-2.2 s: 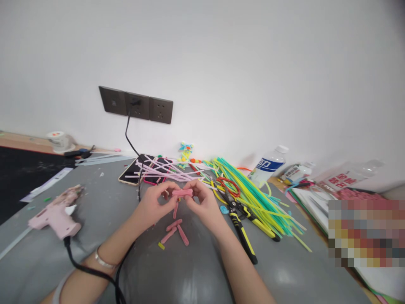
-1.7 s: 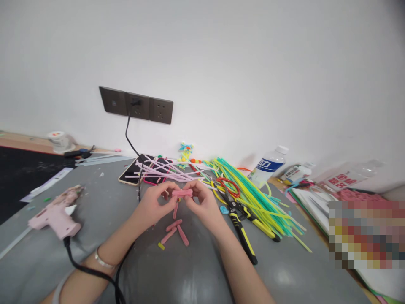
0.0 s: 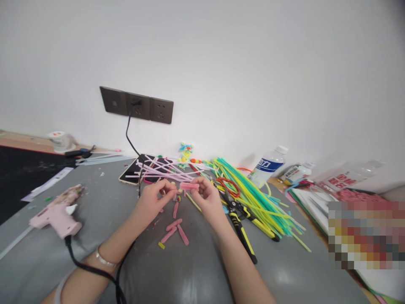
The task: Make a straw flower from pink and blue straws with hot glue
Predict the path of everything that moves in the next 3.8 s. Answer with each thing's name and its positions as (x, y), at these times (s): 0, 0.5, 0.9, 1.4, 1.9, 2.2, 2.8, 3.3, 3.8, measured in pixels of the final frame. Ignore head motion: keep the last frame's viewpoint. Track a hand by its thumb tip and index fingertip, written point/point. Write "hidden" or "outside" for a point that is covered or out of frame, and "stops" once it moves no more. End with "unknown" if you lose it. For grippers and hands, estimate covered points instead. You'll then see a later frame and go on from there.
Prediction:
left hand: (175, 190)/(175, 196) (175, 190)/(177, 194) (176, 191)/(181, 197) (176, 196)/(178, 198) (175, 195)/(180, 198) (174, 190)/(182, 193) (177, 195)/(182, 196) (173, 189)/(183, 189) (178, 191)/(178, 186)

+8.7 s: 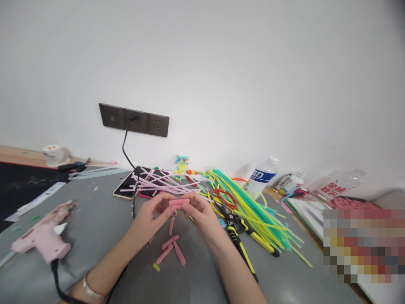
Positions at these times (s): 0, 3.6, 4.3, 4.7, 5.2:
pink hot glue gun: (43, 237) (172, 163) (202, 197) (199, 199) (199, 200)
joined pink straw rolls: (178, 203) hidden (169, 192) stops
left hand: (175, 205)/(178, 202) (173, 196)/(171, 192) (165, 196)/(164, 191) stops
right hand: (183, 203)/(181, 201) (172, 184)/(171, 183) (203, 205)/(192, 210) (197, 209)/(187, 216) (197, 209)/(189, 219)

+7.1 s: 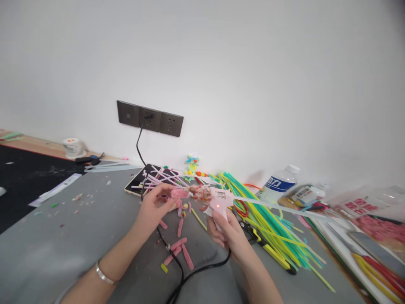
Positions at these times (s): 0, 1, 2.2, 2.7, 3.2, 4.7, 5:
pink hot glue gun: (216, 200) (215, 201) (150, 166) (56, 220) (77, 225) stops
joined pink straw rolls: (180, 193) (178, 192) hidden (189, 207) (182, 194) (187, 206) (187, 208)
short pink straw roll: (187, 257) (187, 257) (187, 257) (187, 257) (187, 257) (202, 206) (199, 209)
right hand: (214, 210)/(208, 221) (212, 210)/(205, 218) (158, 174)/(143, 183) (59, 243)/(73, 199) (169, 224)/(167, 225) (202, 203)/(202, 210) (198, 206)/(199, 211)

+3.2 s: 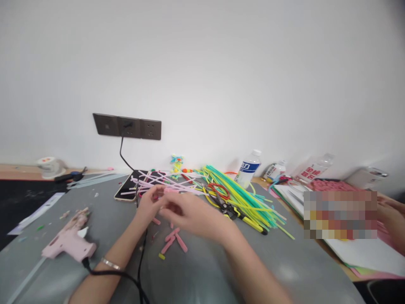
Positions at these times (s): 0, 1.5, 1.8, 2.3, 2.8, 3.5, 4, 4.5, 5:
joined pink straw rolls: (170, 192) (176, 201) (176, 202) (175, 202) (175, 203) (175, 203) (175, 203) (176, 197) (177, 196)
short pink straw roll: (181, 242) (187, 197) (185, 200) (181, 203) (179, 206) (178, 206) (178, 206) (176, 201) (177, 200)
left hand: (171, 196)/(169, 191) (173, 201)/(173, 198) (175, 202)/(175, 197) (175, 203)/(176, 198) (176, 203)/(177, 198) (177, 202)/(177, 199) (177, 202)/(176, 200) (174, 199)/(171, 196) (176, 203)/(175, 196)
right hand: (160, 216)/(158, 218) (187, 194)/(189, 201) (184, 197)/(186, 202) (181, 201)/(184, 206) (180, 203)/(183, 207) (179, 204)/(181, 209) (179, 204)/(181, 209) (183, 194)/(181, 192) (180, 198)/(178, 196)

